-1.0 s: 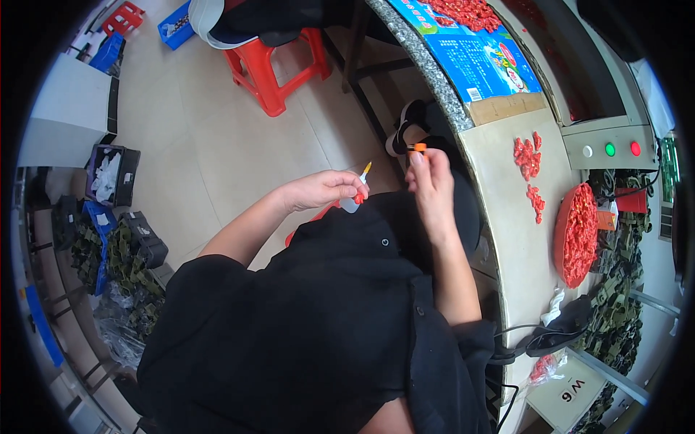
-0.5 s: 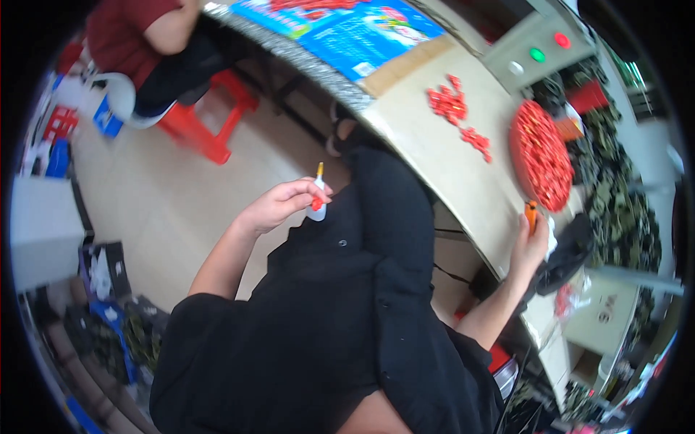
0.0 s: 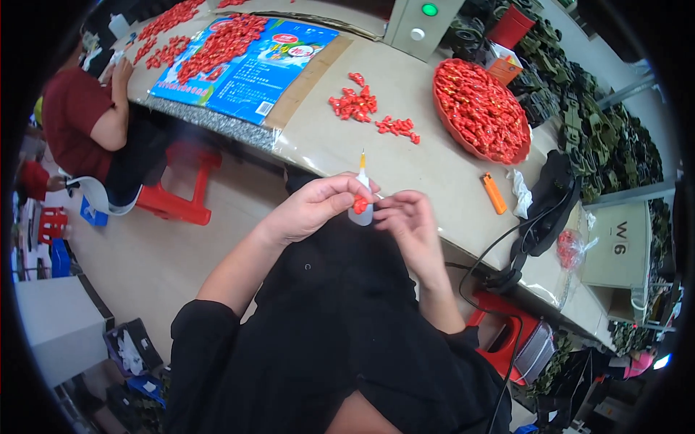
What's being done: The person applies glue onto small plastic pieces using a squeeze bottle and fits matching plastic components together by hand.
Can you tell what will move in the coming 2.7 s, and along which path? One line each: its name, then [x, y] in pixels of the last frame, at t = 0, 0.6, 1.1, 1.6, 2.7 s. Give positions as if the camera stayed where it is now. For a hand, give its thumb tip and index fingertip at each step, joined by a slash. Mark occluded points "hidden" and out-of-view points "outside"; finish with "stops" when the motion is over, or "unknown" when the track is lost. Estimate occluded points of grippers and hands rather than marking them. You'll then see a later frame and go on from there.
white glue bottle with yellow tip: [362, 200] [428, 178] [443, 198] [454, 247] [432, 152]
small red plastic piece: [359, 205] [395, 171] [387, 147] [383, 149] [392, 151]
left hand: [356, 199]/[369, 205] [393, 163]/[407, 168] [381, 140]/[392, 139] [377, 143]/[389, 141] [392, 156]/[398, 153]
right hand: [388, 219]/[397, 193] [433, 195]/[432, 181] [466, 191]/[443, 185] [491, 231]/[440, 222] [457, 149]/[437, 143]

